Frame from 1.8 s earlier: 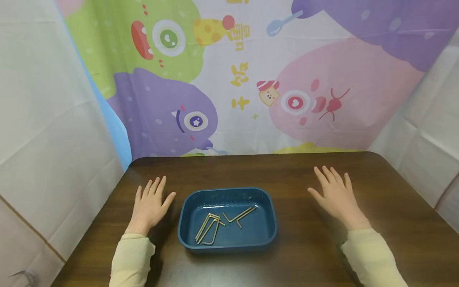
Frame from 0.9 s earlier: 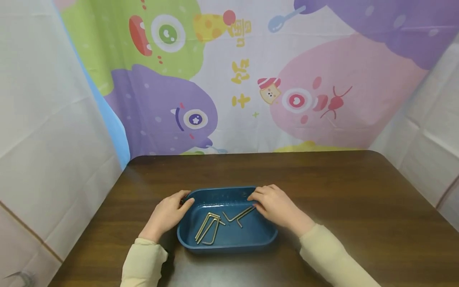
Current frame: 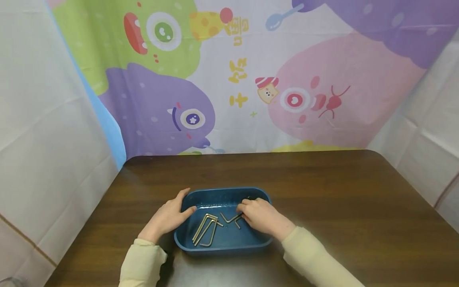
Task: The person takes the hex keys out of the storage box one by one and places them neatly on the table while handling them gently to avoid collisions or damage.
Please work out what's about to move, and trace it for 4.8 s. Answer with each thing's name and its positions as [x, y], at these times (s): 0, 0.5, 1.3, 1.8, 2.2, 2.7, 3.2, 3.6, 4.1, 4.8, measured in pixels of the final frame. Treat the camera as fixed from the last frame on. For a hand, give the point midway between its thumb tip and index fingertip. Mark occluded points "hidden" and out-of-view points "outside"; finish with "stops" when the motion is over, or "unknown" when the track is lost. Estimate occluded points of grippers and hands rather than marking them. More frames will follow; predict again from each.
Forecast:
small brass hex key: [238, 219] [237, 220] [241, 227] [240, 224] [241, 222] [240, 221] [242, 214] [244, 210] [246, 206] [252, 202]
right hand: [237, 211] [240, 216] [244, 217] [243, 217] [242, 216] [242, 216] [240, 212] [241, 206] [243, 203] [247, 198]

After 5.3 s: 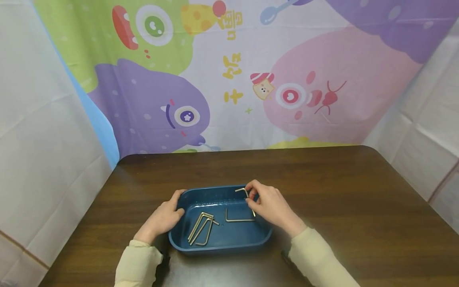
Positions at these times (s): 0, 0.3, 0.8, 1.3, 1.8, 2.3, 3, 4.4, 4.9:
small brass hex key: [249, 199] [250, 197] [254, 193] [257, 189] [261, 187] [264, 186] [269, 185] [274, 194] [276, 198]
right hand: [243, 193] [244, 191] [248, 186] [252, 183] [256, 181] [258, 180] [264, 179] [268, 187] [270, 191]

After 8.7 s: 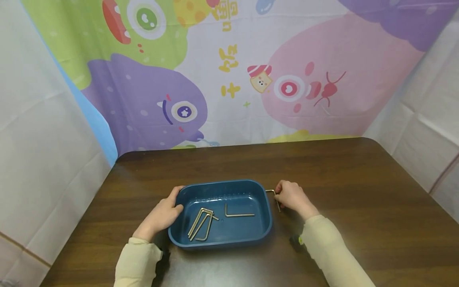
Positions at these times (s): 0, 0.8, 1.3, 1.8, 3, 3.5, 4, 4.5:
right hand: [272, 192] [271, 192] [271, 191] [271, 187] [255, 182] [245, 191] [238, 198] [233, 207]

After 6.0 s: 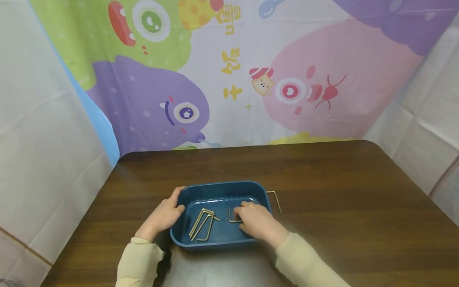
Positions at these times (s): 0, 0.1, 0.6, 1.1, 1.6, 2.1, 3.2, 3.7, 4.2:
longer brass hex key: [237, 222] [237, 223] [237, 229] [237, 230] [236, 228] [236, 222] [236, 219] [237, 216] [236, 212]

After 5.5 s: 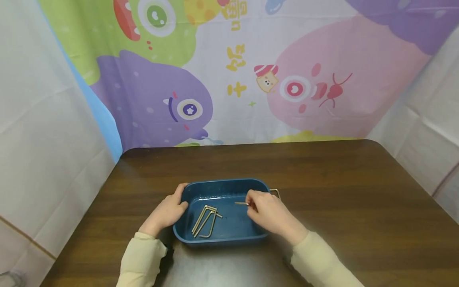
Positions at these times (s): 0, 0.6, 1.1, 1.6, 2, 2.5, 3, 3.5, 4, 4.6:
longer brass hex key: [245, 204] [246, 202] [250, 198] [257, 195] [262, 191] [266, 188] [270, 187] [273, 185] [277, 184] [280, 185]
right hand: [245, 204] [246, 202] [248, 196] [252, 189] [255, 184] [260, 180] [263, 178] [266, 174] [270, 173] [273, 174]

